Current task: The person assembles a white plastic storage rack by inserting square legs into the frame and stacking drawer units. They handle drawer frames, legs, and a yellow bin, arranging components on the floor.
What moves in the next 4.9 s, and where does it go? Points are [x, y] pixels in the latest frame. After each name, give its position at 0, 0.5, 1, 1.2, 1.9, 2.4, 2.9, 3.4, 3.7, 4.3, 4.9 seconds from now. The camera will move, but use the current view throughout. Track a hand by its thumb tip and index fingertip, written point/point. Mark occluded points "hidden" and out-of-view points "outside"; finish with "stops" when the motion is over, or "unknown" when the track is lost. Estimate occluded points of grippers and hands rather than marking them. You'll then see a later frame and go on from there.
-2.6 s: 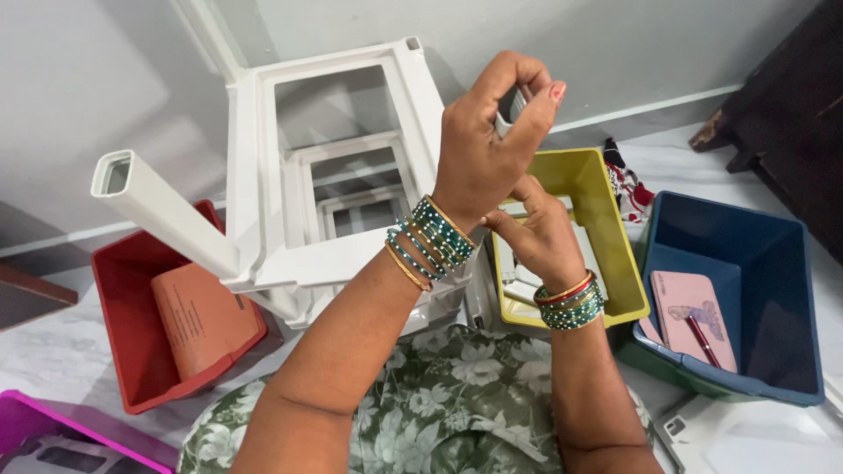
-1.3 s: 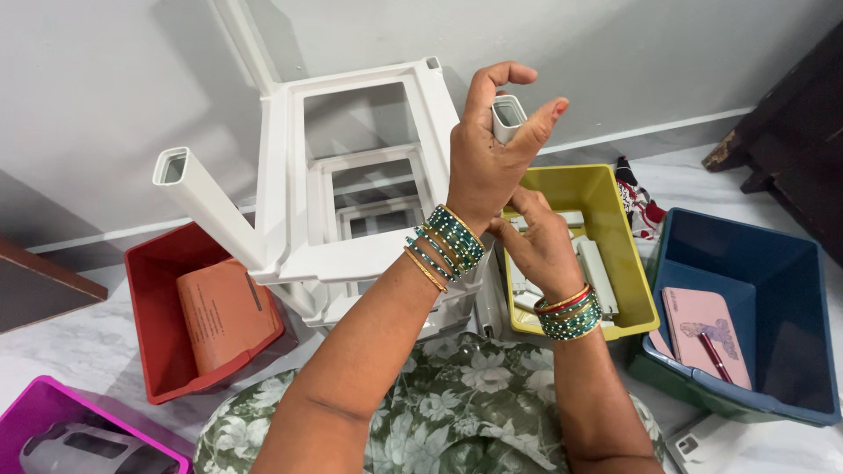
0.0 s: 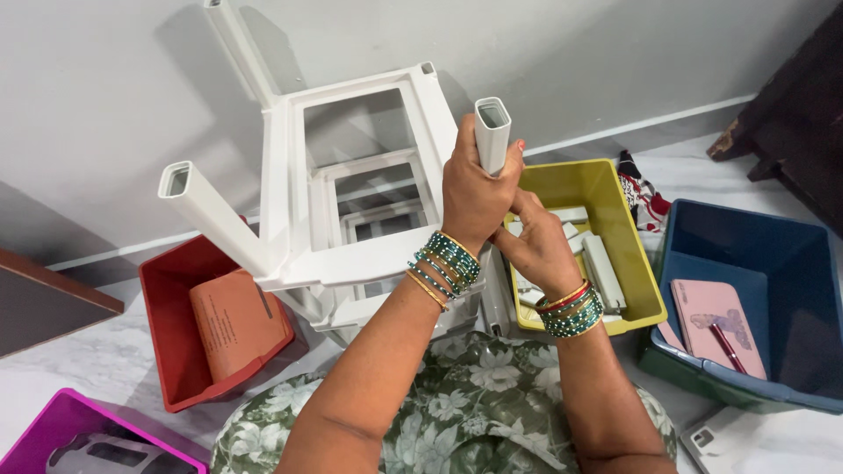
white square plastic leg: hidden hidden hidden hidden hidden hidden hidden hidden hidden [583, 167] [637, 177]
left hand: [518, 143]/[499, 132] [523, 143]/[505, 130] [503, 207]/[475, 169] [501, 204]/[476, 166] [503, 203]/[475, 172] [521, 250]/[518, 232] [537, 305]/[529, 311] [535, 301]/[527, 312] [535, 310]/[529, 317] [559, 258]/[549, 244] [583, 253]/[578, 246]
right hand: [488, 231]/[492, 189] [488, 228]/[490, 190] [493, 214]/[493, 180] [487, 211]/[492, 177] [489, 212]/[495, 184] [529, 228]/[529, 190] [536, 270]/[544, 268] [520, 264]/[531, 254] [523, 265]/[534, 265] [572, 218]/[575, 189] [600, 241]/[604, 181]

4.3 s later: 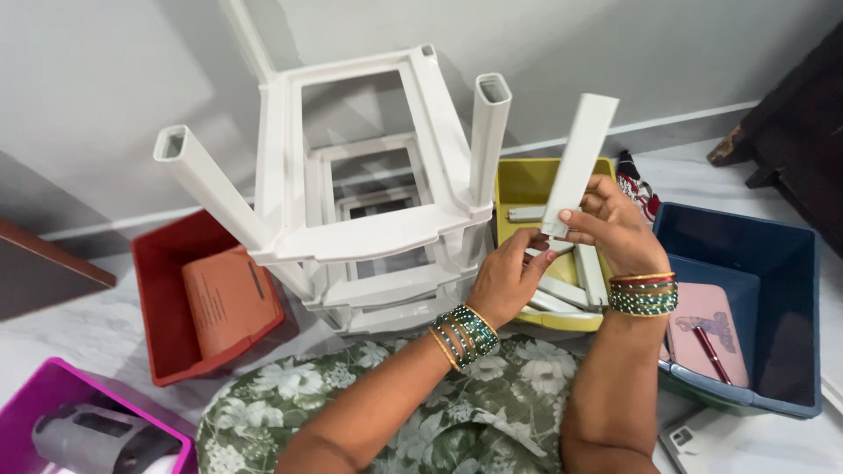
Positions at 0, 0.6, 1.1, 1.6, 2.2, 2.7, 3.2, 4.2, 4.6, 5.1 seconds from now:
white square plastic leg: [580, 165] [629, 174] [669, 192] [695, 203] [614, 169] [579, 108] outside [447, 8] [452, 2] outside
left hand: [552, 252]/[543, 239] [573, 246]/[569, 240] [569, 240]/[572, 248] [571, 291]/[569, 302] [415, 32]/[425, 39] [437, 68]/[434, 57] [435, 73]/[433, 56] [435, 76]/[434, 68] stops
right hand: [566, 214]/[571, 186] [591, 236]/[598, 178] [608, 255]/[612, 188] [627, 251]/[641, 200] [570, 186]/[580, 156] [541, 137]/[542, 115] [440, 46]/[446, 14] [441, 63]/[452, 21] [443, 61]/[456, 23] [442, 60]/[450, 26]

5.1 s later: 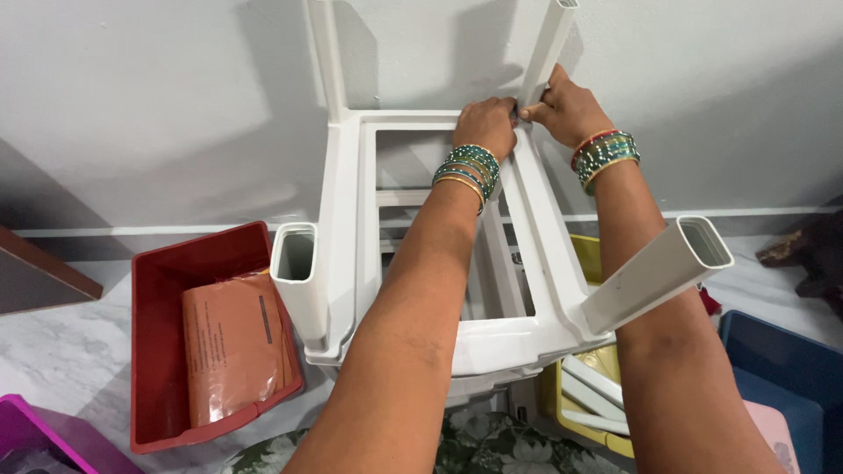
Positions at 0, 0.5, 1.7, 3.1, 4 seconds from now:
white square plastic leg: [548, 50] [544, 52] [537, 64] [541, 65] [541, 69]
left hand: [512, 120]/[512, 114] [511, 119]/[512, 106] [516, 118]/[518, 112] [518, 116]/[521, 110] [530, 119]/[518, 110]
right hand: [527, 114]/[542, 78] [525, 115]/[542, 81] [535, 71]/[560, 47] [530, 94]/[542, 68] [528, 108]/[534, 76]

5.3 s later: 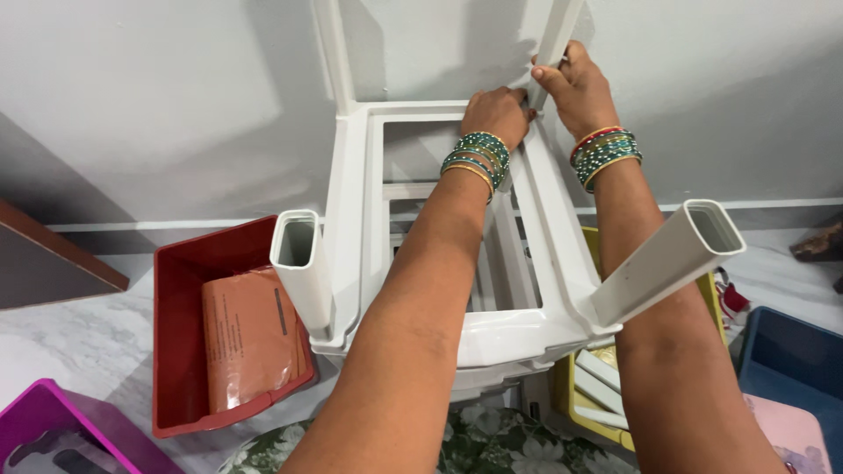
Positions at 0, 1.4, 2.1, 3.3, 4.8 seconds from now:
white square plastic leg: [555, 42] [566, 56] stops
white plastic storage rack: [456, 257] [448, 275] [446, 267] [443, 257] [460, 267]
left hand: [534, 110]/[522, 105] [494, 282]/[495, 297] [522, 179]/[522, 153] [403, 140]/[380, 110] [440, 451]/[406, 427]
right hand: [536, 73]/[545, 59] [557, 347]/[591, 306] [559, 343]/[588, 302] [558, 333]/[589, 293] [556, 339]/[571, 313]

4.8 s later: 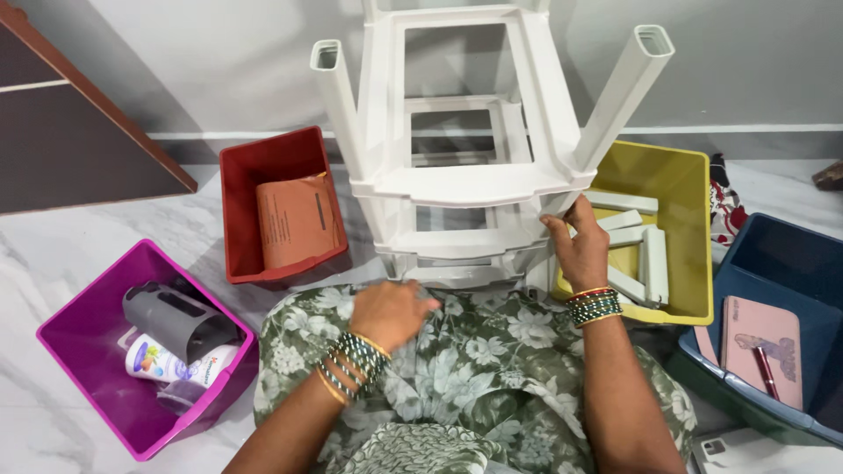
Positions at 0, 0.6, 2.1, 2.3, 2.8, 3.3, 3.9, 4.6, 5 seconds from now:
white plastic storage rack: [464, 155] [463, 157] [444, 150] stops
white plastic drawer frame: [751, 454] [751, 454] [751, 454] [751, 454] [751, 454] [834, 473] outside outside outside
left hand: [442, 303]/[416, 293] [389, 242]/[371, 221] [395, 278]/[383, 275] [395, 282]/[386, 280] [395, 282]/[388, 279] [395, 281]/[388, 276] [392, 281]/[386, 273] [397, 288]/[392, 283] [393, 290]/[392, 285]
right hand: [547, 219]/[561, 195] [542, 238]/[548, 219] [547, 237]/[560, 208] [611, 230]/[625, 209] [764, 396]/[785, 399] [693, 472]/[734, 461] outside [716, 459]/[743, 453] [617, 311]/[610, 276]

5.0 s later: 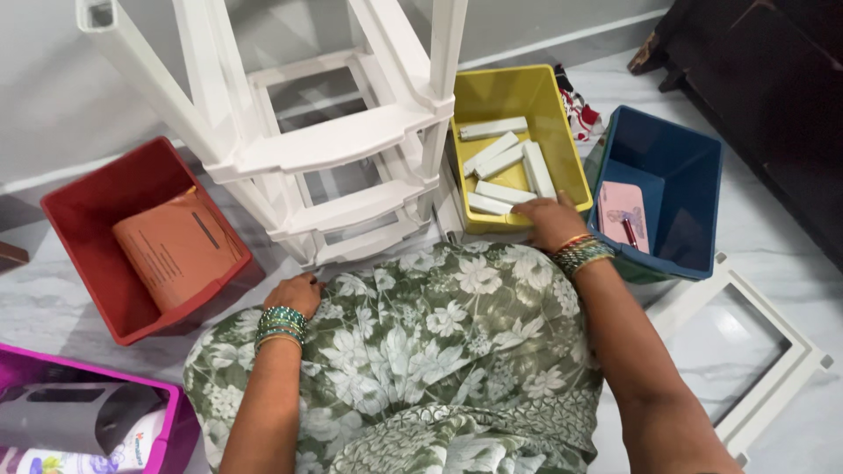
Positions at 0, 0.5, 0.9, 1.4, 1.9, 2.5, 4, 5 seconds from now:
yellow plastic bin: [518, 149] [528, 122] [679, 74] [695, 143] [660, 162] [670, 175] stops
white plastic drawer frame: [450, 204] [450, 204] [450, 204] [450, 204] [450, 204] [489, 171] [563, 78] outside
left hand: [317, 285]/[315, 280] [322, 277]/[315, 276] [326, 278]/[319, 276] [323, 279]/[319, 278] [327, 280]/[318, 279] [324, 282]/[320, 282] [324, 287]/[317, 286] [49, 21]/outside
right hand: [529, 238]/[515, 208] [546, 160]/[537, 155] [689, 148]/[675, 163] [695, 219]/[683, 220] [674, 217]/[689, 203] [496, 244]/[488, 222] [581, 118]/[586, 107] outside

